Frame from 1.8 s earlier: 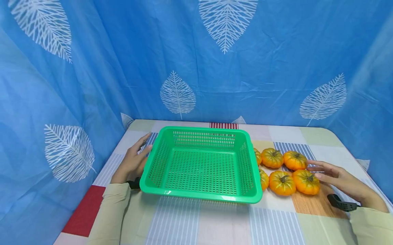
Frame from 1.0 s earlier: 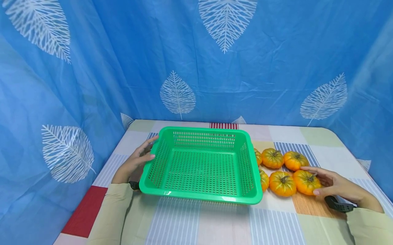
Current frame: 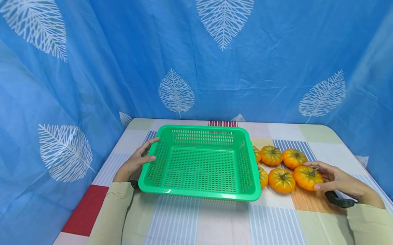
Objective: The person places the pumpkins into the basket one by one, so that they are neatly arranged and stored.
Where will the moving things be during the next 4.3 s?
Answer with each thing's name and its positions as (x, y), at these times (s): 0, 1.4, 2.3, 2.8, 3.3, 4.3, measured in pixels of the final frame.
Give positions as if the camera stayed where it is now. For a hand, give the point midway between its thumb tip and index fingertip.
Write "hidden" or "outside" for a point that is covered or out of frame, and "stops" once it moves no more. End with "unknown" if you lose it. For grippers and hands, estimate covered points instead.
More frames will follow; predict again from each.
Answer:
small orange pumpkin: (308, 178) (299, 166) (282, 158) (270, 154) (260, 151) (235, 139)
right hand: (311, 175) (303, 164) (284, 156) (272, 153) (261, 148) (236, 136)

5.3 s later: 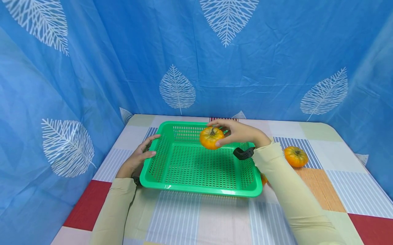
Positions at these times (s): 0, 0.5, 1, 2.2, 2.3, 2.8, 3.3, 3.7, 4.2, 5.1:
small orange pumpkin: (211, 138) (202, 139) (193, 141) (181, 151) (181, 151) (182, 151) (179, 147) stops
right hand: (213, 136) (203, 137) (193, 138) (180, 147) (181, 147) (183, 147) (182, 145) (183, 145) (182, 144) (187, 142)

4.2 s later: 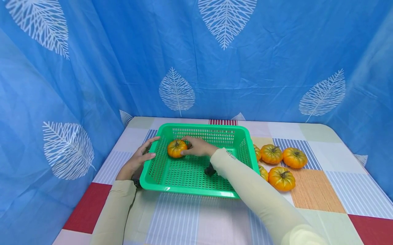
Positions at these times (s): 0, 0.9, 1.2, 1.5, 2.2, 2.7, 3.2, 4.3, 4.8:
right hand: (181, 147) (187, 144) (188, 141) (189, 135) (194, 122) (201, 122) (210, 128) (238, 144) (248, 147)

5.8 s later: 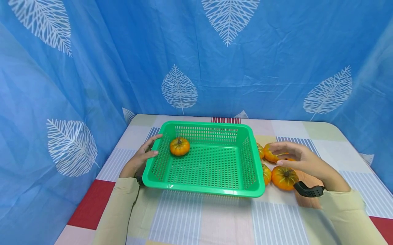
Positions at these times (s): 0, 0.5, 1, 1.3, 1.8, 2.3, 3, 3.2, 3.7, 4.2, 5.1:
small orange pumpkin: (285, 178) (285, 178) (285, 178) (285, 178) (285, 178) (285, 178) (287, 174) (287, 172) (285, 166) (276, 160) (254, 153)
right hand: (276, 155) (282, 161) (286, 168) (286, 171) (286, 176) (285, 176) (287, 172) (287, 170) (286, 165) (277, 158) (255, 151)

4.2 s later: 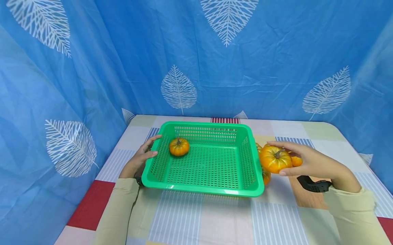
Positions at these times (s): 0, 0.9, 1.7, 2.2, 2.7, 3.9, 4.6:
small orange pumpkin: (275, 159) (253, 153) (238, 144) (227, 140) (218, 138) (201, 139) (200, 147)
right hand: (277, 158) (254, 151) (238, 143) (228, 139) (218, 138) (202, 138) (200, 145)

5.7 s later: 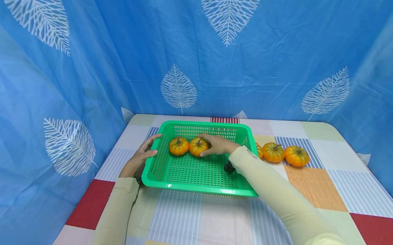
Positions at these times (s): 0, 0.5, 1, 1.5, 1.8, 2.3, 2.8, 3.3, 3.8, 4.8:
right hand: (200, 146) (201, 145) (204, 142) (208, 136) (209, 133) (211, 133) (218, 133) (231, 136) (249, 140) (266, 157)

